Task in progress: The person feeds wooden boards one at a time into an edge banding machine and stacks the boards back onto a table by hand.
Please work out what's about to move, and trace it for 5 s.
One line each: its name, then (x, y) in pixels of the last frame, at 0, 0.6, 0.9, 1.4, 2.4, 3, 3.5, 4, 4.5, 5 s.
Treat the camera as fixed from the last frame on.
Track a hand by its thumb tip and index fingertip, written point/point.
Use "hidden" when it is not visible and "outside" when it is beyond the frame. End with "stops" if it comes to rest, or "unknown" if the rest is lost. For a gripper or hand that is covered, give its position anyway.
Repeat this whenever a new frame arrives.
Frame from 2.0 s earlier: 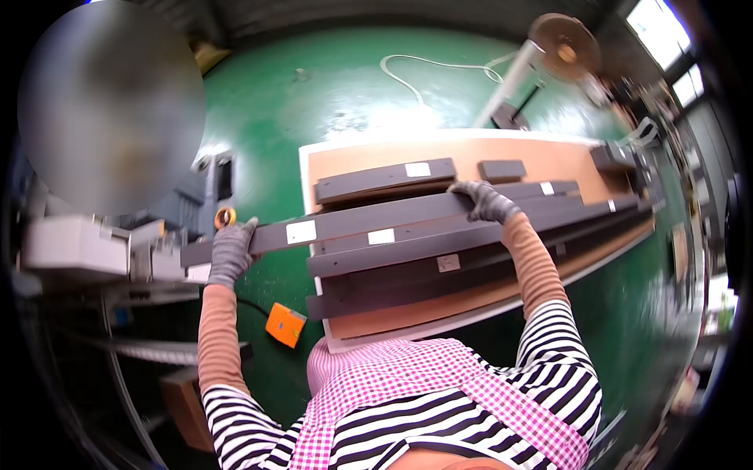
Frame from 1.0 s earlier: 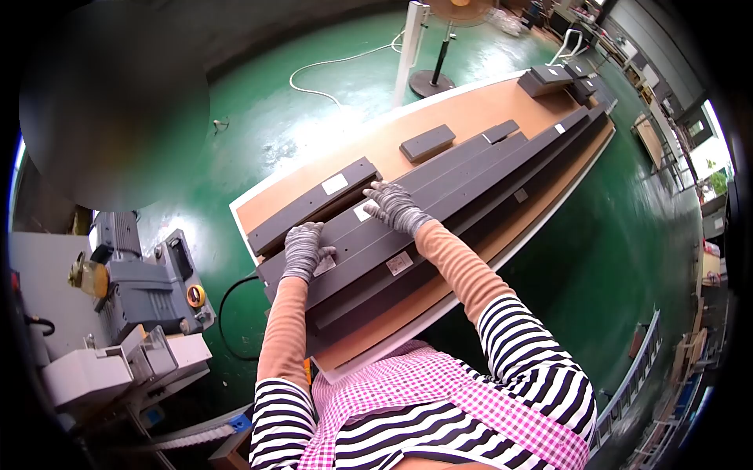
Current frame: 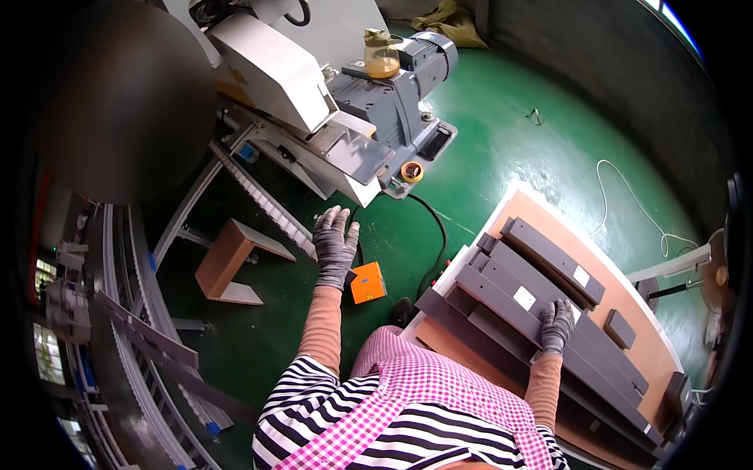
short dark gray board: hidden hidden hidden (348, 140) (348, 140) (353, 132) (433, 193) (577, 231) (549, 254) (545, 250)
left hand: (356, 226)/(346, 212) (349, 241)/(339, 229) (347, 240)/(338, 231) (345, 240)/(339, 232) (346, 240)/(338, 233) (347, 238)/(340, 232) (349, 240)/(343, 235) stops
right hand: (551, 306)/(560, 301) (553, 306)/(560, 303) (539, 287)/(547, 277) (445, 210)/(454, 182) (437, 185)/(434, 165) (378, 157)/(391, 121) (473, 248)/(481, 224) (574, 303)/(593, 272) (583, 285)/(583, 262) (574, 286)/(579, 262)

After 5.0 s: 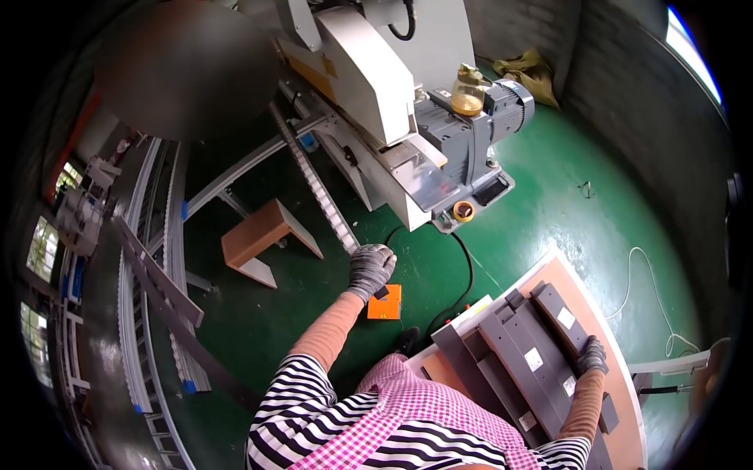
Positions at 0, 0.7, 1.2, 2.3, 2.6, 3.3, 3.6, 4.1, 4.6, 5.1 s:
short dark gray board: hidden hidden hidden hidden (412, 147) (427, 161) (484, 228) (551, 364) (562, 357) (559, 354)
left hand: (393, 257)/(388, 255) (393, 258)/(388, 254) (394, 257)/(389, 249) (395, 257)/(388, 237) stops
right hand: (580, 361)/(591, 339) (579, 354)/(603, 319) (541, 293)/(565, 258) (443, 223)/(467, 188) (437, 217)/(464, 184) (442, 200)/(457, 169) (514, 291)/(528, 258) (559, 427)/(580, 399) (578, 416)/(594, 384) (582, 400)/(589, 385)

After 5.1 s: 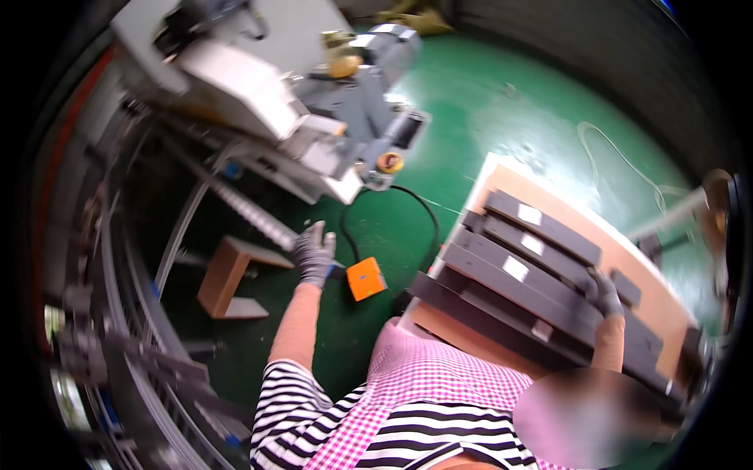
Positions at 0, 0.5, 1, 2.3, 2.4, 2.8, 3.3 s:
short dark gray board: hidden hidden (303, 134) (522, 212) (538, 233) (553, 247) (544, 222)
right hand: (590, 287)/(590, 270) (530, 230)/(526, 218) (424, 192)/(420, 157) (569, 262)/(571, 226) (581, 281)/(584, 246) (586, 295)/(592, 263) (578, 263)/(579, 231)

